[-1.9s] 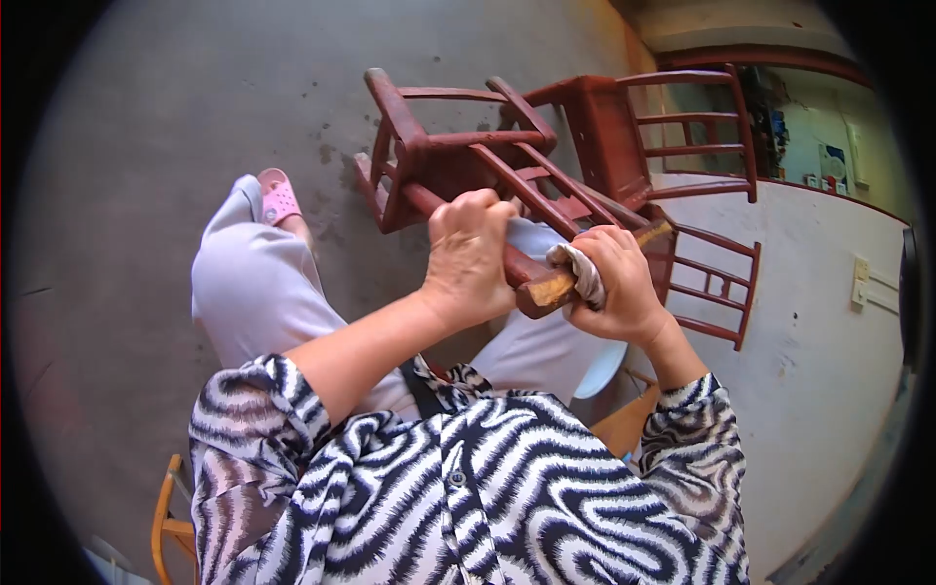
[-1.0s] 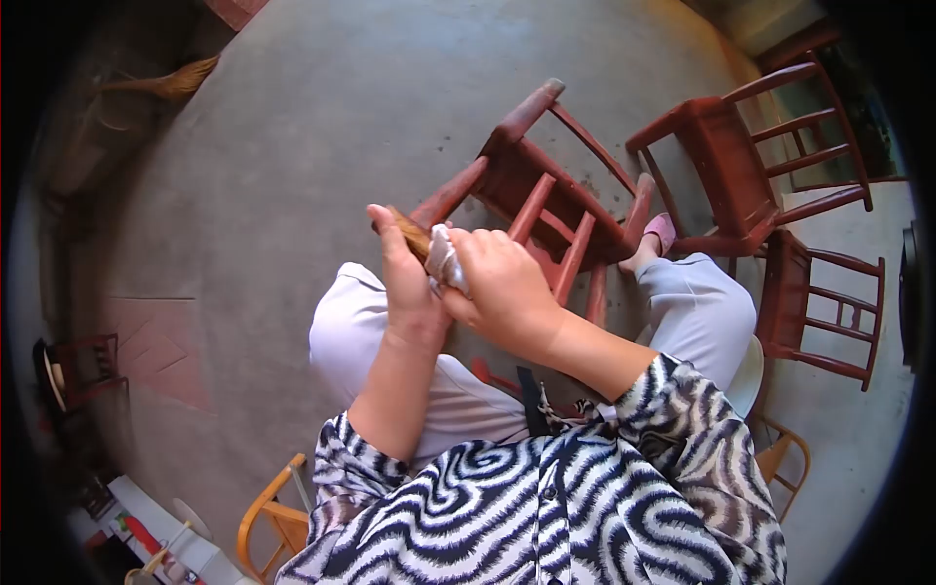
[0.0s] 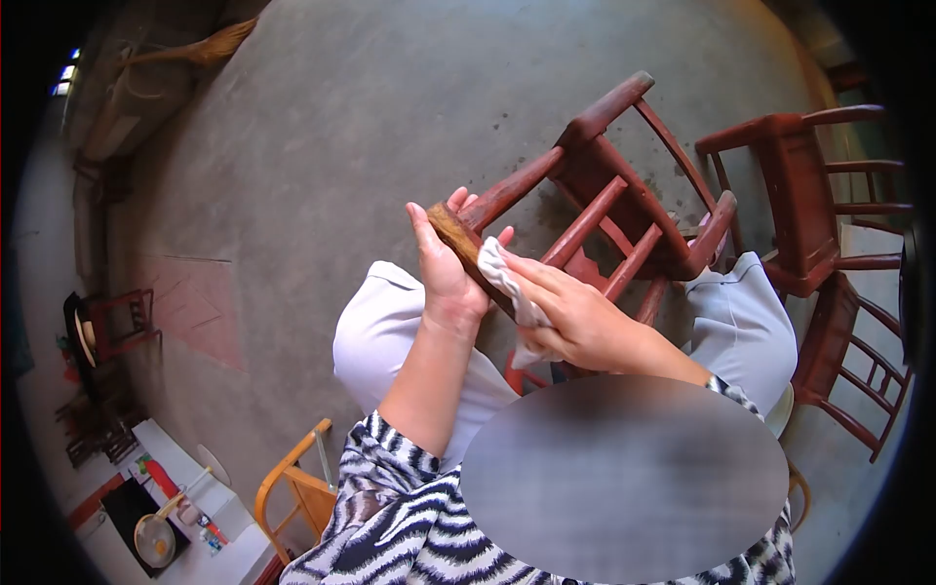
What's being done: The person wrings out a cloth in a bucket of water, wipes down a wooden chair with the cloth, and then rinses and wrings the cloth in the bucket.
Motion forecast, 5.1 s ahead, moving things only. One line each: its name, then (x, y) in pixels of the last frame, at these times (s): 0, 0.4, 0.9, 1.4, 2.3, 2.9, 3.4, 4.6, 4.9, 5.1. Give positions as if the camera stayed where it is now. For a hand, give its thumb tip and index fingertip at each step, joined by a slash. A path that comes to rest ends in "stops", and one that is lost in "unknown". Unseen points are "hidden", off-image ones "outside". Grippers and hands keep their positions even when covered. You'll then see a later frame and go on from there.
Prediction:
red wooden chair: (597, 219) (599, 228) (602, 223) (608, 226) (614, 218) (614, 217) (614, 220) (628, 227) stops
white cloth: (509, 290) (463, 261) (474, 259) (535, 168) (492, 203) (514, 176) (515, 184) (532, 214) (513, 214) (510, 214)
left hand: (405, 212)/(463, 196) (400, 214)/(455, 196) (411, 213)/(468, 196) (430, 209)/(472, 204) (428, 217)/(482, 207) (418, 226)/(477, 204) (421, 222)/(478, 203) (425, 216)/(471, 200) (429, 214)/(477, 195) (432, 204)/(485, 192)
right hand: (521, 330)/(499, 270) (456, 273)/(448, 212) (471, 271)/(467, 214) (535, 161)/(535, 160) (497, 204)/(514, 205) (503, 194)/(512, 190) (507, 203)/(511, 198) (535, 182)/(539, 192) (510, 225)/(512, 219) (510, 206)/(513, 201)

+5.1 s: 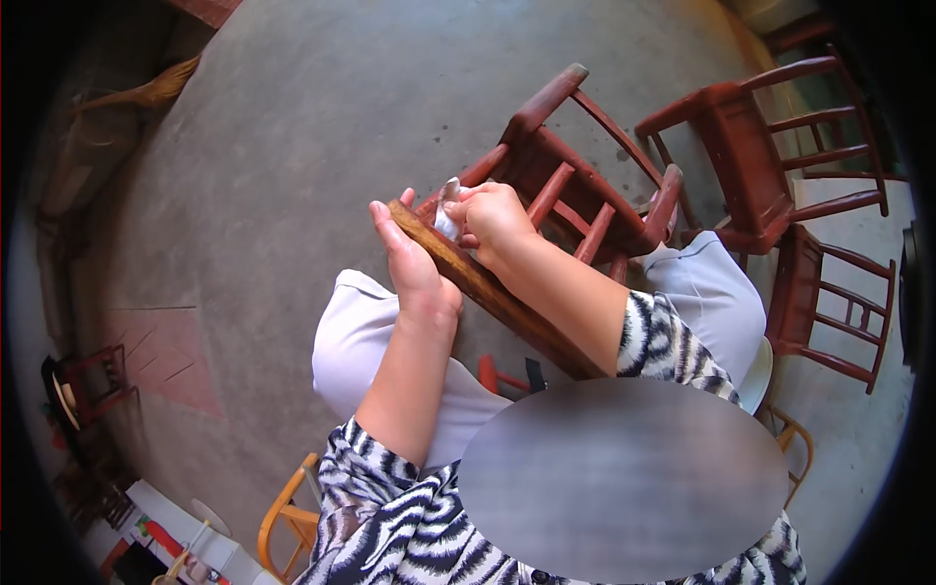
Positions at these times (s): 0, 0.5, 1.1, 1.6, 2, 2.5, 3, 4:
white cloth: (448, 209) (467, 201) (493, 179) (462, 203) (489, 230) (490, 253) (487, 252) (539, 210)
left hand: (372, 207)/(422, 191) (377, 207)/(429, 192) (388, 214)/(437, 197) (384, 220)/(423, 198) (382, 215)/(420, 195) (383, 220)/(423, 200) (378, 216)/(422, 193) (446, 209)/(426, 197)
right hand: (446, 202)/(449, 197) (467, 183)/(468, 186) (472, 160)/(479, 158) (463, 189)/(474, 196) (475, 193)/(478, 207) (464, 236)/(470, 245) (464, 235)/(464, 248) (537, 227)/(531, 218)

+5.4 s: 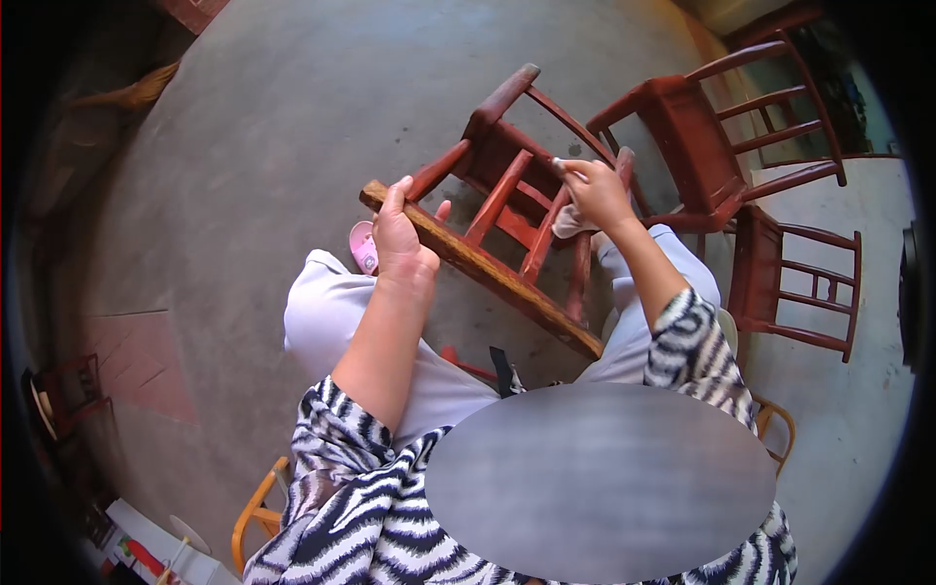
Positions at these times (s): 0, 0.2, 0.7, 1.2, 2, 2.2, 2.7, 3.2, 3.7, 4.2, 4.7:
red wooden chair: (521, 197) (520, 201) (518, 199) (522, 196) (521, 198) (519, 195) (519, 195) (524, 193) (529, 203) (530, 199) (514, 179)
white cloth: (567, 214) (549, 231) (548, 217) (576, 215) (581, 269) (582, 255) (585, 226) (568, 273) (594, 331) (622, 327) (521, 287)
left hand: (405, 179)/(403, 182) (393, 171)/(410, 184) (384, 170)/(407, 186) (385, 169)/(409, 184) (380, 166)/(395, 178) (382, 162)/(395, 175) (377, 159)/(393, 171) (377, 162)/(393, 174) (381, 154)/(400, 167) (384, 146)/(401, 162) (380, 136)/(397, 146)
right hand: (561, 178)/(554, 171) (548, 229)/(542, 219) (545, 224)/(538, 215) (573, 188)/(568, 180) (586, 282)/(582, 271) (578, 265)/(577, 262) (585, 235)/(582, 226) (577, 270)/(572, 271) (572, 312)/(563, 317) (626, 305)/(613, 305) (528, 321)/(524, 304)

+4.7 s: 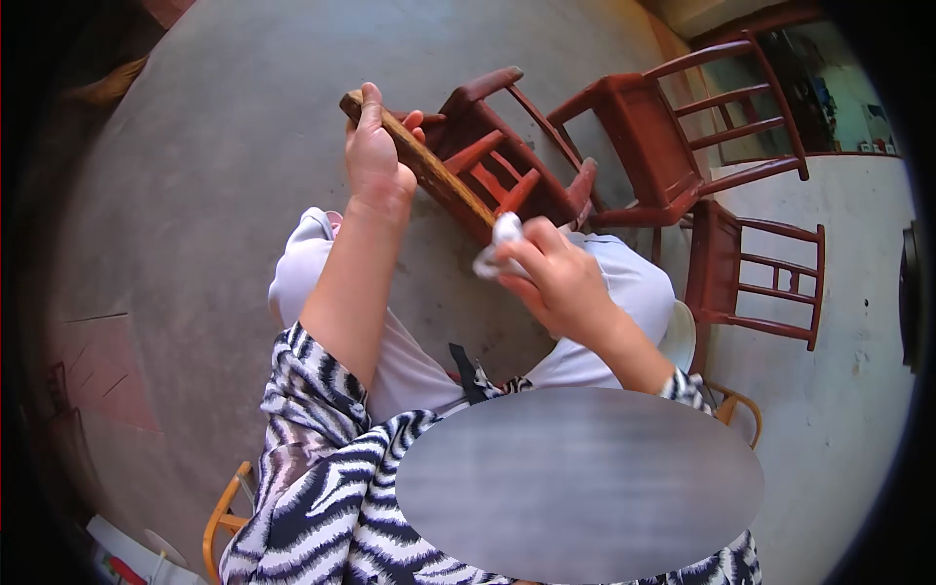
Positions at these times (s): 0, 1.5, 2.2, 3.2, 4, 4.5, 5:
red wooden chair: (483, 158) (431, 137) (419, 139) stops
white cloth: (502, 246) (616, 360) (581, 361) (603, 346) (639, 356) (621, 372) (612, 340)
left hand: (361, 87)/(374, 104) (343, 6)/(326, 16) (623, 188)/(598, 168) (623, 347)/(608, 341) (645, 340)/(641, 348) (644, 342)/(641, 354) (626, 331)/(609, 325)
right hand: (509, 285)/(506, 262) (631, 344)/(625, 344) (594, 350)/(588, 348) (589, 346)/(587, 343) (657, 343)/(645, 353) (635, 348)/(625, 353) (593, 348)/(589, 348)

